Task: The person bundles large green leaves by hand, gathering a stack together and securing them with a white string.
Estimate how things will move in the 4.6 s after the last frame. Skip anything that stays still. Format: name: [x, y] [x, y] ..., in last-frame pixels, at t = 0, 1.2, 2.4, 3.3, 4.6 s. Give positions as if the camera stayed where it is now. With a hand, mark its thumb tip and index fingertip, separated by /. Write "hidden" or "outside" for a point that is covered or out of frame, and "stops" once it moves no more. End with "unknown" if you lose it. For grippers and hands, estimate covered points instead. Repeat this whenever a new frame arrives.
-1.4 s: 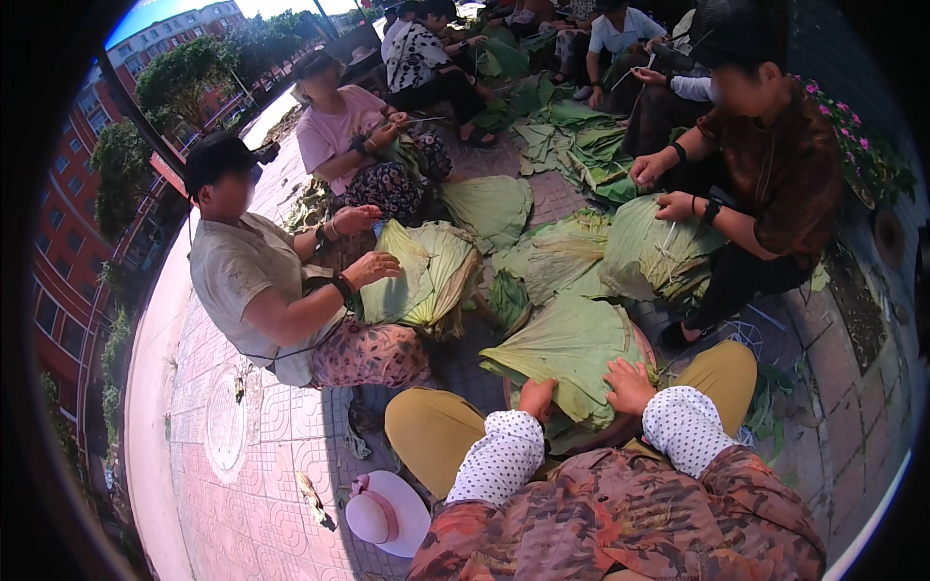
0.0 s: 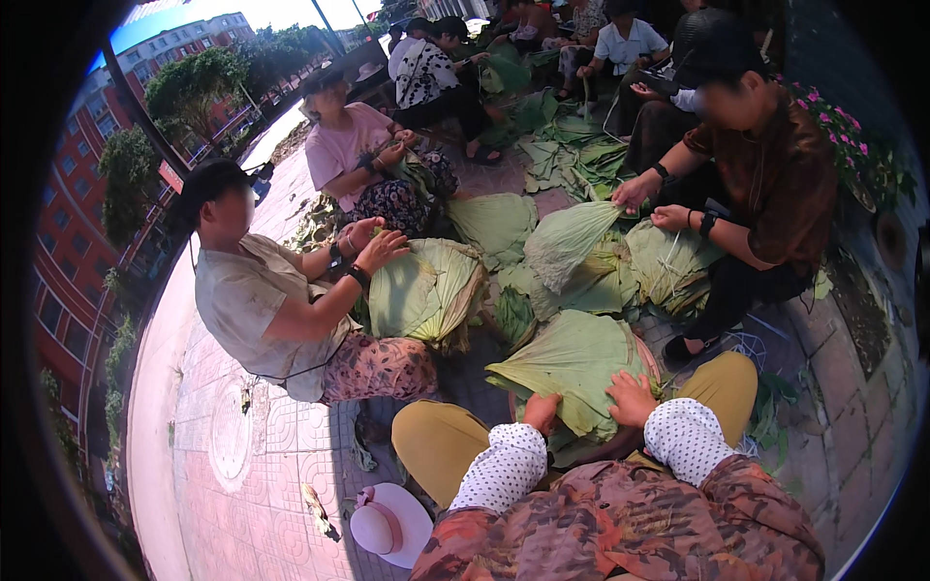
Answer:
left hand: [558, 391]/[558, 388] [565, 390]/[565, 389] [566, 391]/[568, 390] [532, 382]/[529, 381] [512, 374]/[501, 375]
right hand: [610, 411]/[609, 391] [606, 416]/[586, 394] [610, 415]/[588, 396] [622, 406]/[597, 393] [620, 410]/[601, 395]

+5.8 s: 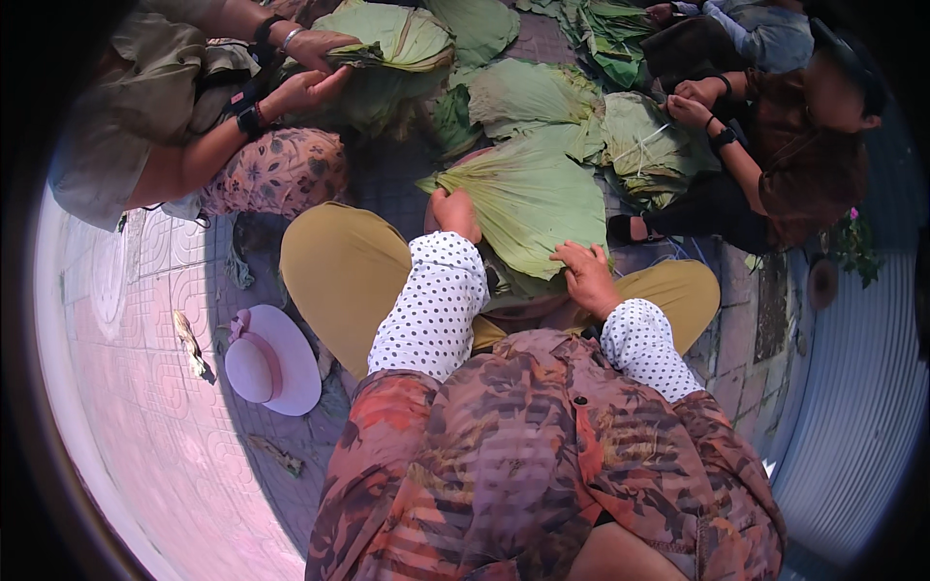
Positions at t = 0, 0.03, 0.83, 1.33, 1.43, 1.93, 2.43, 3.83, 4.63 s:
left hand: [459, 187]/[457, 182] [462, 186]/[459, 182] [454, 190]/[434, 185] [469, 174]/[455, 163] [456, 186]/[438, 179] [457, 187]/[444, 174] [502, 183]/[492, 154] [479, 186]/[465, 161] [455, 176]/[436, 174]
right hand: [568, 273]/[554, 258] [572, 271]/[558, 257] [558, 285]/[548, 267] stops

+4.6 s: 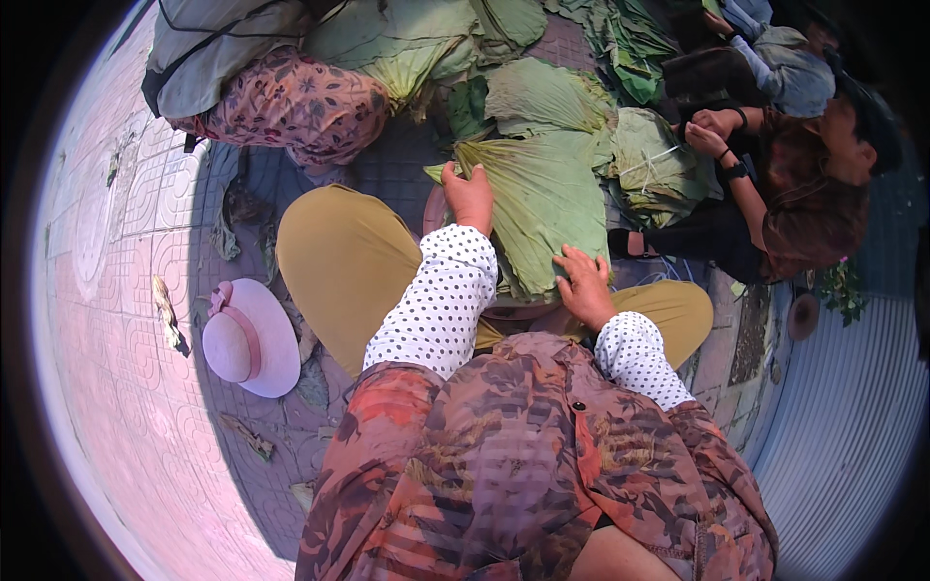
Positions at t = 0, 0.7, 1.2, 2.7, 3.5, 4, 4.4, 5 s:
stack of large green leaves: [543, 203] [547, 200] [562, 208] [590, 192] [649, 195] [554, 158] [541, 208] [551, 218]
left hand: [476, 167]/[455, 162] [481, 175]/[454, 166] [530, 175]/[505, 147] [547, 133]/[533, 131] [534, 172]/[605, 212] [531, 186]/[535, 177] [530, 228]/[533, 232] [526, 249]/[527, 248]
right hand: [560, 282]/[558, 259] [562, 287]/[557, 263] [560, 287]/[557, 263] [558, 259]/[531, 255] [680, 217]/[664, 195] [641, 212]/[614, 198] [585, 252]/[578, 241] [680, 263]/[682, 243]

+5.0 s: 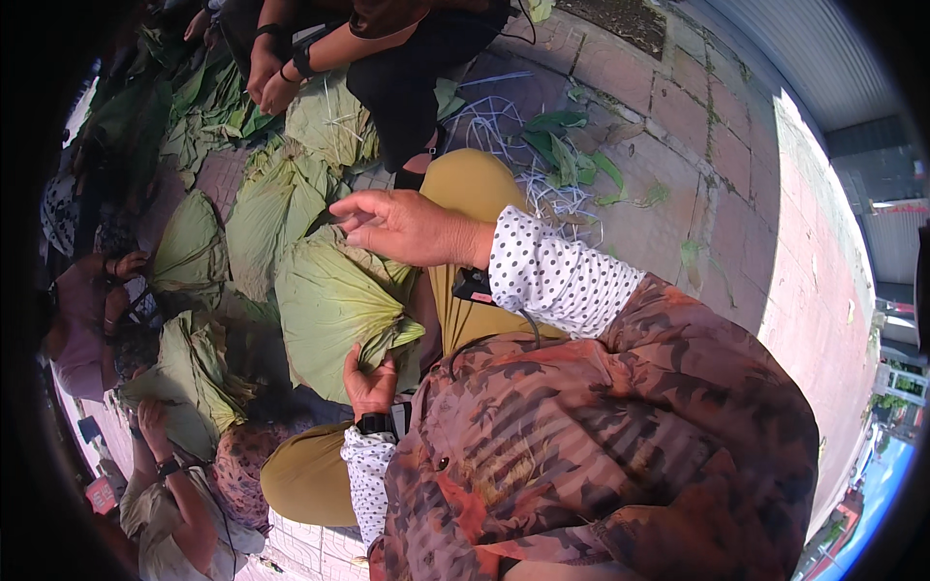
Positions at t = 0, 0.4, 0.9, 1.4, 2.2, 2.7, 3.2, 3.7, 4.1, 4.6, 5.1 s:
stack of large green leaves: [334, 308] [337, 312] [336, 311] [326, 321] [335, 315] [335, 315] [334, 316] [334, 310] [319, 318] stops
white string: [552, 200] [552, 200] [552, 200] [587, 209] [673, 160] [673, 128] [709, 125] [581, 127] [383, 289] [371, 359] [359, 365]
left hand: [356, 345]/[359, 336] [360, 349]/[366, 343] [363, 350]/[371, 347] [355, 361]/[365, 354] [357, 348]/[365, 342] [362, 343]/[367, 338] [361, 343]/[367, 337] [360, 339]/[363, 334] [336, 341]/[336, 331] [329, 338]/[331, 328] [336, 335]/[340, 326]
right hand: [354, 239]/[341, 216] [563, 201]/[558, 198] [551, 294]/[551, 290] [557, 267]/[560, 258] [670, 164]/[663, 152] [696, 133]/[686, 113] [730, 103]/[728, 78] [582, 116]/[540, 77] [380, 255]/[359, 246] [353, 301]/[343, 291] [354, 312]/[345, 302]

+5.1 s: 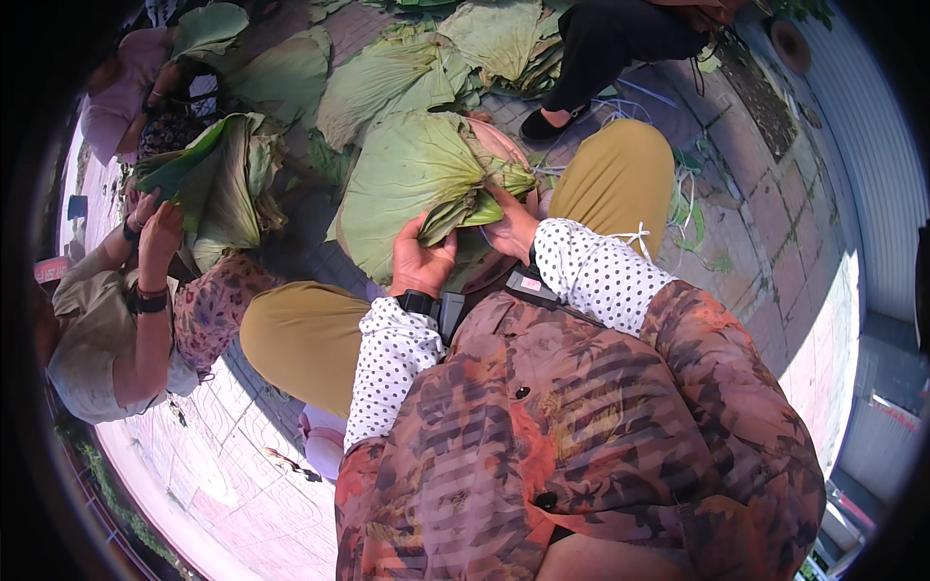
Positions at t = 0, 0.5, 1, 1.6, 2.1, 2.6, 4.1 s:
left hand: [422, 213]/[429, 207] [435, 211]/[446, 202] [427, 213]/[438, 206] [431, 213]/[437, 211] [435, 218]/[439, 217] [429, 218]/[436, 216] [415, 208]/[422, 188]
right hand: [462, 198]/[456, 184] [466, 211]/[457, 198] [456, 217]/[449, 214] [492, 159]/[458, 178] [470, 188]/[458, 200] [471, 210]/[457, 211] [484, 209]/[456, 198]

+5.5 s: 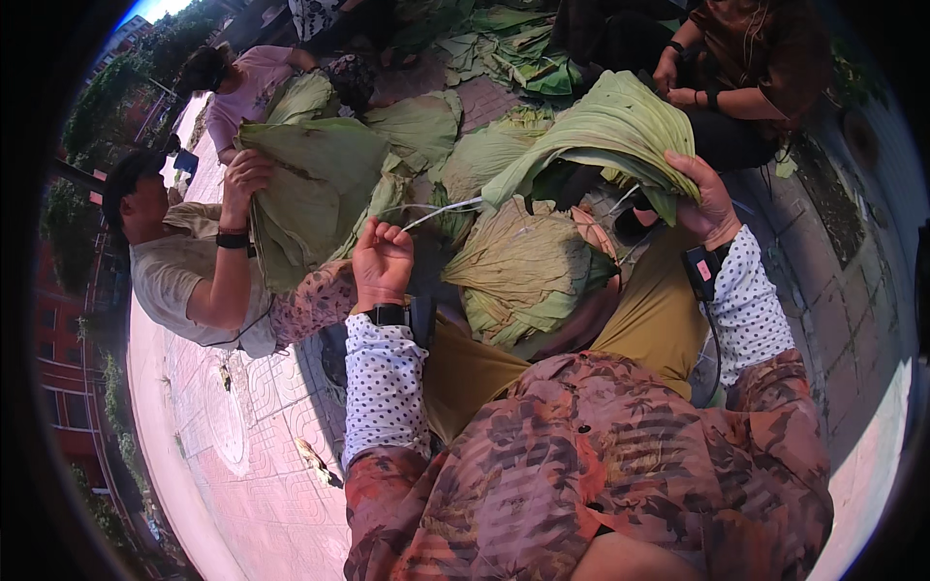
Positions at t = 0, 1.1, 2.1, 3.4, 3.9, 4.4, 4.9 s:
stack of large green leaves: [610, 134] [653, 117] [646, 132] stops
white string: [440, 211] [433, 92] [528, 268] [528, 265] [523, 259] [553, 194] [488, 277]
left hand: [361, 208]/[365, 209] [400, 110]/[404, 96] [499, 295]/[498, 294] [490, 283]/[481, 284] [499, 207]/[490, 215] [549, 200]/[548, 198] [580, 246]/[582, 229]
right hand: [675, 141]/[650, 133] [712, 153]/[688, 138] [669, 170]/[653, 158] [699, 172]/[683, 155] [711, 174]/[692, 166] stops

